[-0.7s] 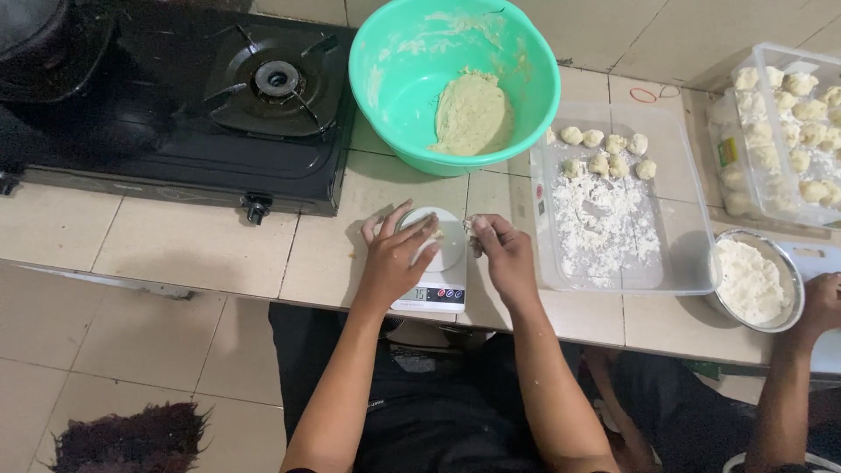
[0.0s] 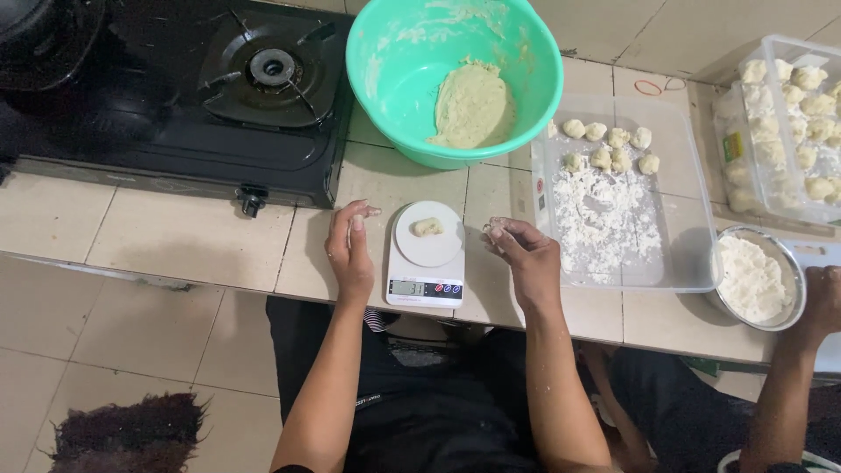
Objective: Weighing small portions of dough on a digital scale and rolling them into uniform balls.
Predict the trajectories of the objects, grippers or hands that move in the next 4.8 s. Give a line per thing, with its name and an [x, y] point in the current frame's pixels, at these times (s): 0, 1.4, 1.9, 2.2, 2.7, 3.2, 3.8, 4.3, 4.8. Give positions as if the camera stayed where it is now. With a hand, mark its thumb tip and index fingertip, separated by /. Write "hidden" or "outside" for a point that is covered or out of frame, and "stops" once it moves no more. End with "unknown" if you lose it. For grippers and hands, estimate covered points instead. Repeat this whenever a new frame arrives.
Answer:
small dough portion: [427, 227] [427, 227] [427, 227] [427, 227] [427, 227] hidden hidden [563, 224] hidden
left hand: [354, 217]/[367, 204] [363, 218]/[378, 225] [363, 213]/[380, 225] [362, 212]/[380, 223] [364, 212]/[380, 225] [362, 213]/[378, 224] [466, 272]/[483, 233] [435, 109]/[438, 83] [439, 90]/[423, 82]
right hand: [490, 234]/[493, 225] [538, 60]/[532, 27] [522, 69]/[538, 60] [502, 69]/[495, 79] [498, 84]/[509, 77] [416, 232]/[420, 218] [485, 234]/[503, 181] [545, 221]/[565, 204] [599, 84]/[597, 82]

